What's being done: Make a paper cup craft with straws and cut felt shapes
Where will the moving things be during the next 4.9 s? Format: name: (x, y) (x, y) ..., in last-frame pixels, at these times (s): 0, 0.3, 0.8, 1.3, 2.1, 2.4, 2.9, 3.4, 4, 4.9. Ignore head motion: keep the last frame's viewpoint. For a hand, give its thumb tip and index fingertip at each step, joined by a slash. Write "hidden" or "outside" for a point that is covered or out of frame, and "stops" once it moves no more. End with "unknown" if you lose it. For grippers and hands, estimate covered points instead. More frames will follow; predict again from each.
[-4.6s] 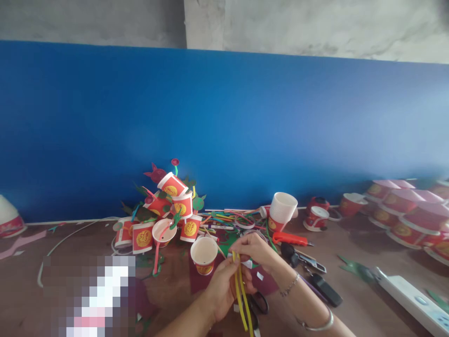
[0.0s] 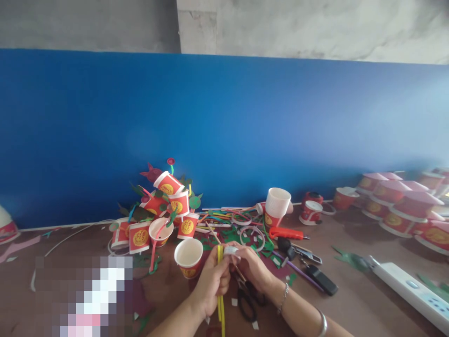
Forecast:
right hand: (234, 252)/(233, 259) (234, 254)/(233, 263) (234, 260)/(232, 268) (235, 258)/(233, 268) (232, 255)/(233, 262) (232, 256)/(231, 265) (233, 258)/(232, 267) (235, 262)/(236, 269) (233, 258)/(229, 263) (234, 262)/(234, 267)

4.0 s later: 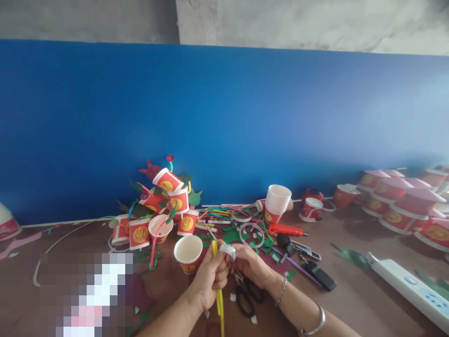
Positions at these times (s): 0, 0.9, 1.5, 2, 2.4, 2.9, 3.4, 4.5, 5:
right hand: (233, 255)/(229, 259) (234, 258)/(234, 263) (234, 255)/(234, 267) (234, 252)/(233, 265) (234, 255)/(235, 268) (234, 255)/(232, 264) (235, 262)/(236, 267) (232, 251)/(228, 257) (229, 252)/(228, 255)

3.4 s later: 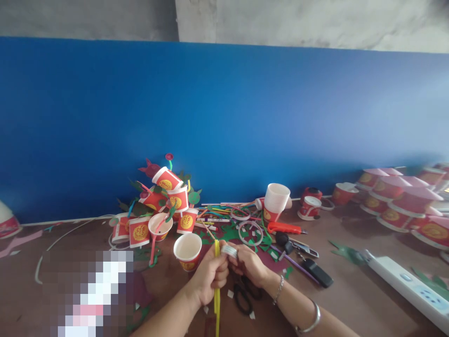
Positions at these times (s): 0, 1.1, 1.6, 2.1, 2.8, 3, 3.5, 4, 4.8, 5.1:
small strip of white tape: (230, 250) (227, 244) stops
left hand: (229, 251)/(225, 247) (223, 247)/(222, 241) (226, 243)/(220, 246) (224, 242)/(218, 253) (225, 243)/(223, 247) (225, 245)/(226, 244) (234, 255)/(241, 262) (234, 255)/(238, 263) (235, 257)/(236, 266) (235, 253)/(233, 265)
right hand: (234, 259)/(235, 264) (230, 249)/(227, 254) (228, 250)/(227, 253) (233, 254)/(228, 243) (232, 242)/(230, 245) (235, 236)/(235, 239) (230, 240)/(229, 239) (234, 236)/(233, 239) (233, 235)/(235, 243) (229, 246)/(232, 255)

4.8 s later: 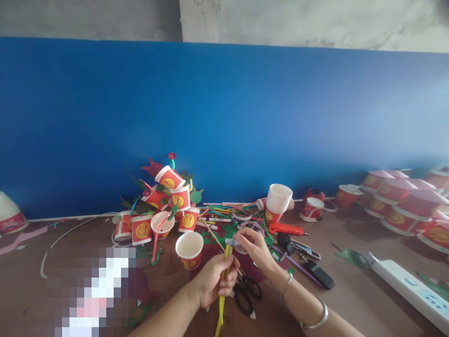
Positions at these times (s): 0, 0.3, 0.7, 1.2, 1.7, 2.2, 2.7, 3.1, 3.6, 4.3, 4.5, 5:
left hand: (236, 256)/(237, 266) (236, 252)/(235, 265) (236, 254)/(237, 264) (239, 262)/(241, 273) (239, 262)/(240, 273) (235, 249)/(234, 263) (236, 248)/(234, 264) (236, 249)/(235, 264) (233, 247)/(230, 259) (229, 244)/(230, 259) (227, 240)/(227, 259) (230, 244)/(229, 258)
right hand: (234, 235)/(236, 243) (231, 245)/(234, 255) (233, 239)/(237, 248) (230, 242)/(232, 247) (228, 242)/(232, 248) (232, 246)/(232, 255) (230, 246)/(232, 255) (227, 247)/(230, 254) (234, 245)/(228, 244) (233, 246)/(228, 244) (234, 247)/(228, 243) (234, 244)/(229, 238)

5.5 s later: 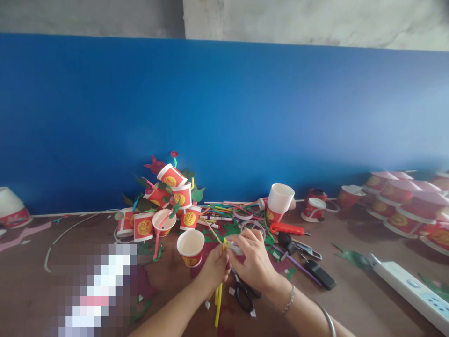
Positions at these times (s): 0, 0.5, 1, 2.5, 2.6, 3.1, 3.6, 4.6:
left hand: (233, 244)/(231, 256) (234, 243)/(231, 255) (234, 245)/(232, 252) (235, 246)/(235, 258) (235, 245)/(234, 257) (230, 242)/(230, 256) (233, 243)/(237, 255) (238, 251)/(239, 263)
right hand: (232, 250)/(226, 242) (233, 246)/(228, 241) (234, 247)/(228, 240) (238, 246)/(231, 246) (237, 246)/(230, 245) (235, 248)/(229, 250) (241, 229)/(239, 232) (232, 236)/(234, 238)

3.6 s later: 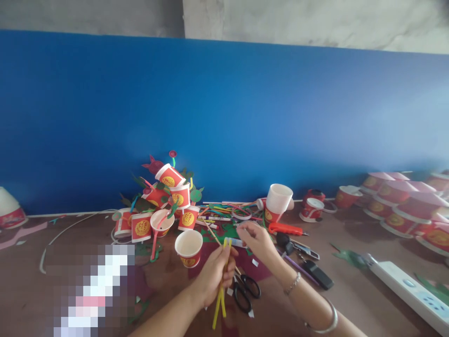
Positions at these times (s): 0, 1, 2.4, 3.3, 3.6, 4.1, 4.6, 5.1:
left hand: (232, 244)/(235, 255) (237, 251)/(238, 263) (235, 249)/(234, 261) (237, 254)/(240, 266) (235, 249)/(236, 261) (235, 244)/(233, 257) (237, 248)/(235, 260) (238, 250)/(238, 265)
right hand: (240, 229)/(238, 233) (231, 236)/(232, 239) (235, 232)/(236, 241) (229, 242)/(232, 248) (232, 234)/(235, 245) (230, 249)/(240, 261) (231, 249)/(241, 262) (231, 249)/(245, 264)

